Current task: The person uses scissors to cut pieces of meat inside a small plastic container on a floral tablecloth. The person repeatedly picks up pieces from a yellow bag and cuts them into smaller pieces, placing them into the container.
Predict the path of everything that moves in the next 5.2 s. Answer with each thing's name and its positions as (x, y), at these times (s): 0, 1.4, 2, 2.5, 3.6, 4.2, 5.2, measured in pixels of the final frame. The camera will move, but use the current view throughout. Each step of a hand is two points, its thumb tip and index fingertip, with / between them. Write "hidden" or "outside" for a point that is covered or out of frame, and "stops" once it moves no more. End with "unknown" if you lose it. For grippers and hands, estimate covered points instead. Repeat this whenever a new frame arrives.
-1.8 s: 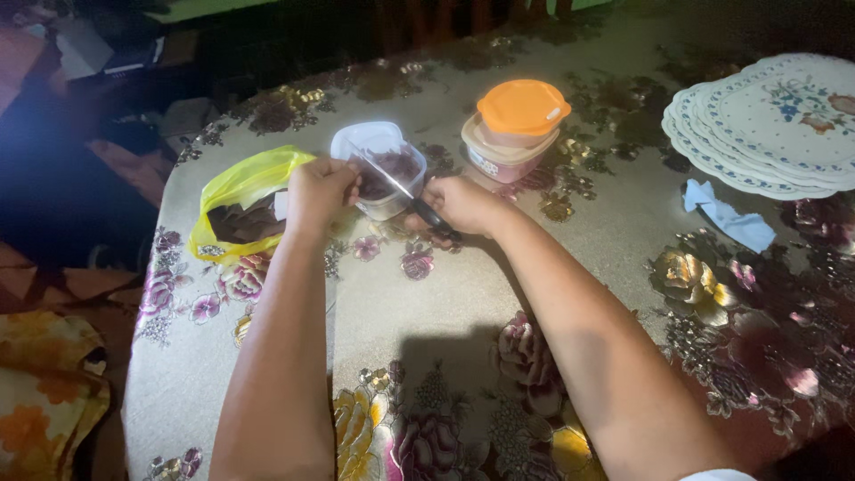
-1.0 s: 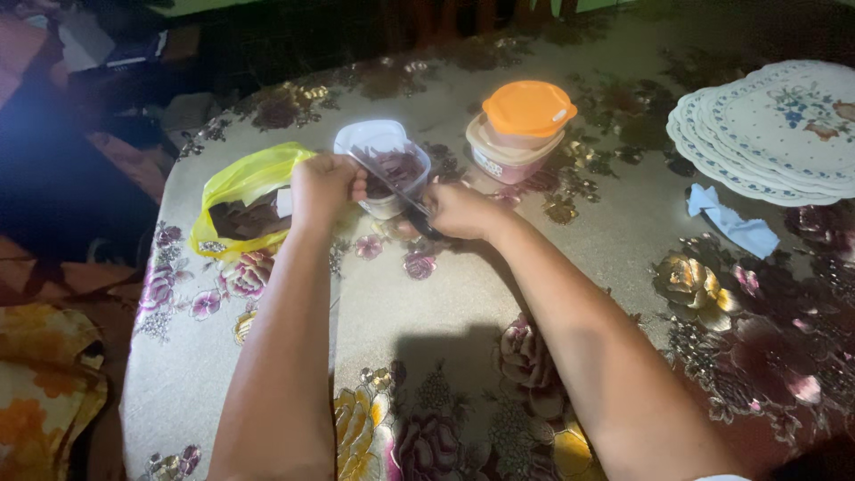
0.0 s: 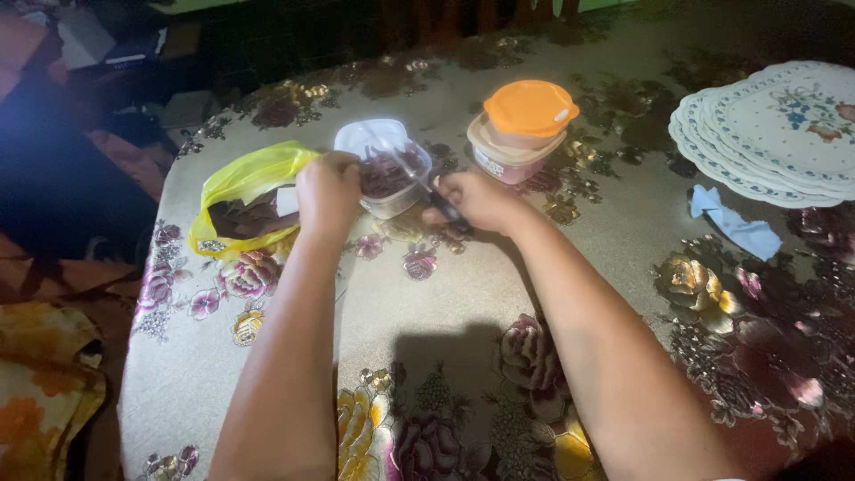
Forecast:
black-handled scissors: (430, 194) (437, 181) (436, 184) (433, 182) (409, 188) (421, 179) (417, 185)
left hand: (351, 167)/(354, 159) (367, 160)/(372, 156) (383, 175)/(379, 171) (400, 171)/(396, 169) (263, 212)/(261, 213) (241, 185)/(243, 174) (236, 190)/(227, 188)
right hand: (425, 220)/(440, 214) (444, 203)/(448, 207) (444, 200)/(445, 207) (441, 200)/(446, 208) (414, 208)/(417, 212) (421, 199)/(424, 204) (417, 206)/(423, 208)

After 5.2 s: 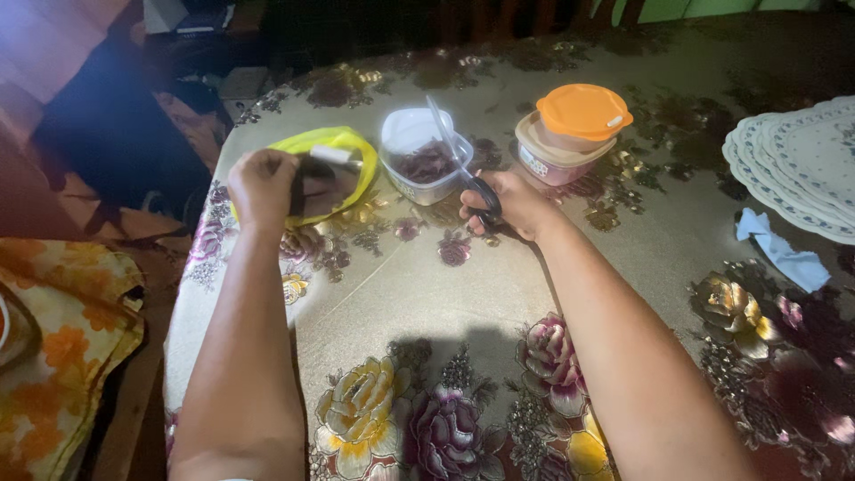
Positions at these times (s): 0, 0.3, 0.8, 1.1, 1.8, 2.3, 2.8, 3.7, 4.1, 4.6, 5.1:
black-handled scissors: (466, 174) (466, 174) (466, 174) (471, 173) (495, 162) (483, 155) (465, 103) (456, 125) (443, 133) stops
long brown strip: (310, 166) (316, 164) (312, 161) (296, 141) (345, 182) (373, 158) (413, 149) (401, 167) (419, 161) stops
wide brown strip: (330, 171) (336, 169) (334, 170) (309, 168) (375, 227) stops
left hand: (294, 159)/(286, 157) (297, 150)/(289, 151) (293, 141)/(288, 138) (272, 113)/(271, 105) (320, 141)/(324, 138) (361, 109)/(363, 94) (413, 117)/(400, 99) (398, 114)/(389, 112) (400, 108)/(392, 106) (410, 97)/(411, 108) (430, 142)/(427, 144)
right hand: (464, 194)/(469, 197) (463, 196)/(467, 197) (464, 194)/(467, 197) (464, 193)/(466, 195) (471, 187)/(472, 187) (465, 188)/(474, 182) (459, 154)/(463, 156) (467, 164)/(472, 136) (440, 146)/(453, 121) (433, 126)/(434, 118) (439, 125)/(443, 119)

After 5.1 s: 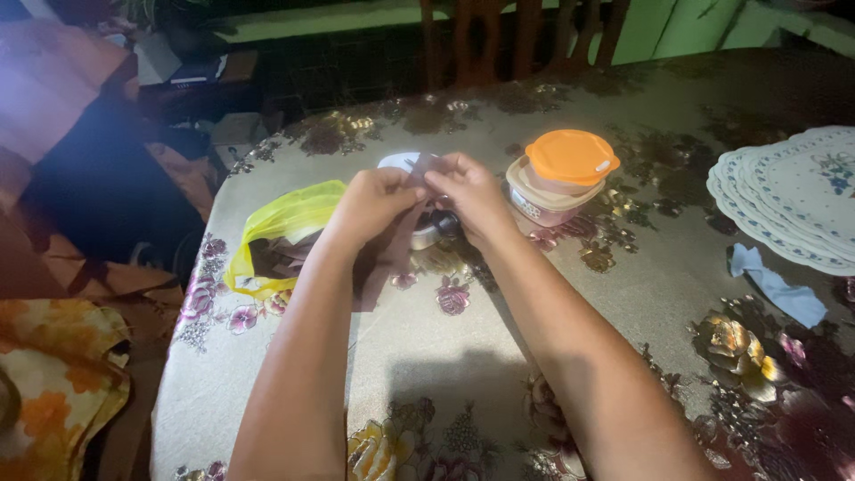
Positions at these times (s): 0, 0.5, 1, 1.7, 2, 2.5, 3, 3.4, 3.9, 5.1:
long brown strip: (410, 207) (409, 199) (417, 183) (428, 178) (428, 166) (428, 169) (425, 179) (426, 185) (424, 164) (391, 225)
left hand: (422, 192)/(419, 193) (414, 198)/(422, 189) (419, 192)/(430, 190) (422, 173)/(427, 194) (418, 172)/(421, 173) (422, 173)/(427, 174) (403, 208)/(392, 215) (380, 223)/(373, 211) (419, 171)/(416, 169) (405, 196)/(409, 210)
right hand: (430, 174)/(433, 167) (432, 176)/(431, 169) (435, 170)/(433, 161) (445, 170)/(443, 162) (467, 141)/(451, 135) (436, 161)/(434, 158) (462, 147)/(460, 144) (465, 146)/(464, 143) (432, 163)/(433, 160) (424, 196)/(419, 186)

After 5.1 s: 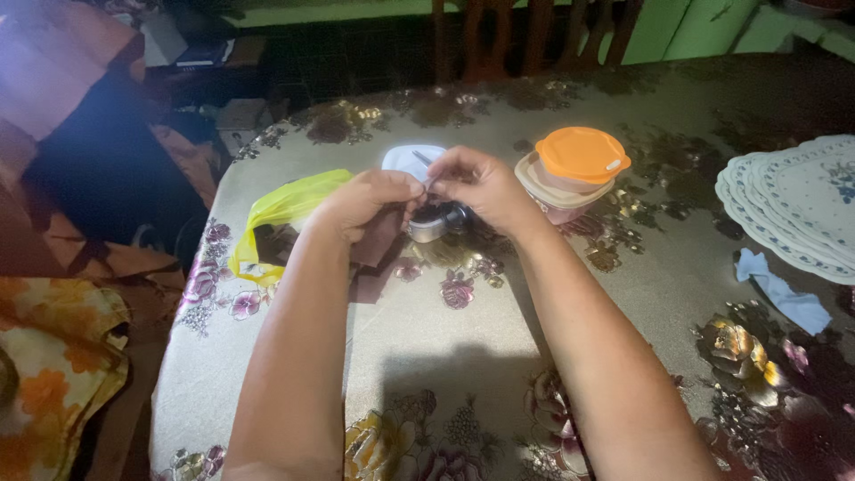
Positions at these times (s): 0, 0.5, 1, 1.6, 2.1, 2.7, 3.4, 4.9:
black-handled scissors: (453, 200) (453, 200) (453, 200) (453, 184) (451, 182) (467, 193) (461, 225) (466, 222)
long brown strip: (401, 214) (432, 173) (424, 170) (417, 181) (415, 176) (403, 167) (413, 181) (410, 179)
left hand: (416, 186)/(420, 200) (444, 187)/(437, 179) (418, 179)/(415, 180) (410, 189)/(411, 192) (408, 184)/(409, 187) (401, 174)/(401, 178) (410, 186)/(410, 185) (408, 179)/(408, 188)
right hand: (436, 187)/(431, 176) (440, 170)/(442, 169) (457, 161)/(461, 157) (465, 219)/(480, 198) (482, 213)/(487, 204) (455, 212)/(462, 211) (454, 232)/(456, 241) (455, 226)/(451, 235)

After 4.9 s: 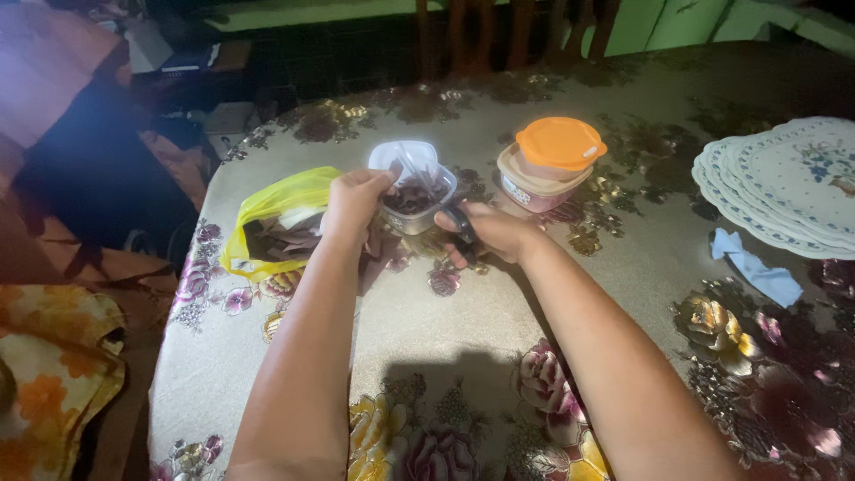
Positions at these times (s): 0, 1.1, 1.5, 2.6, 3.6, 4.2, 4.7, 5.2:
long brown strip: (394, 172) (401, 181) (400, 179) (400, 189) stops
right hand: (439, 216)/(437, 225) (435, 223)/(438, 234) (438, 223)/(449, 234) (436, 226)/(437, 236) (436, 227)/(439, 236) (442, 228)/(444, 235) (461, 227)/(454, 228) (469, 216)/(465, 225)

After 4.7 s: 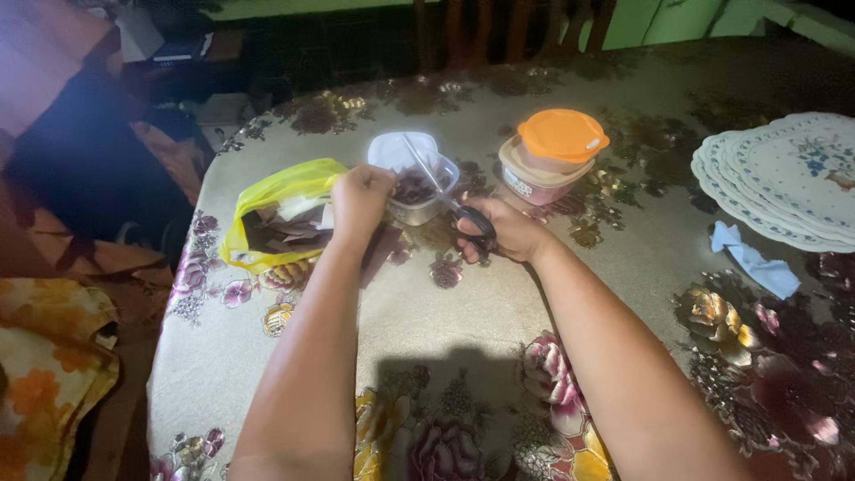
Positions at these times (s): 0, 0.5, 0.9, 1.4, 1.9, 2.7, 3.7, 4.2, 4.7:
black-handled scissors: (446, 199) (456, 192) (465, 183) (461, 184) (458, 190) (448, 186) (447, 201) stops
long brown strip: (395, 179) (398, 184) (401, 180) (400, 177) (402, 173) (411, 171) stops
left hand: (388, 176)/(388, 179) (393, 180)/(393, 181) (395, 179)/(394, 179) (396, 178)/(396, 176) (403, 172)/(404, 172) (404, 170)/(410, 164) (404, 174)/(384, 148) (407, 175)/(389, 151) (405, 179)/(403, 182)
right hand: (460, 221)/(453, 222) (468, 210)/(464, 219) (478, 197)/(469, 203) (463, 201)/(463, 207) (461, 208)/(463, 212) (445, 210)/(456, 204) (449, 222)/(459, 225) stops

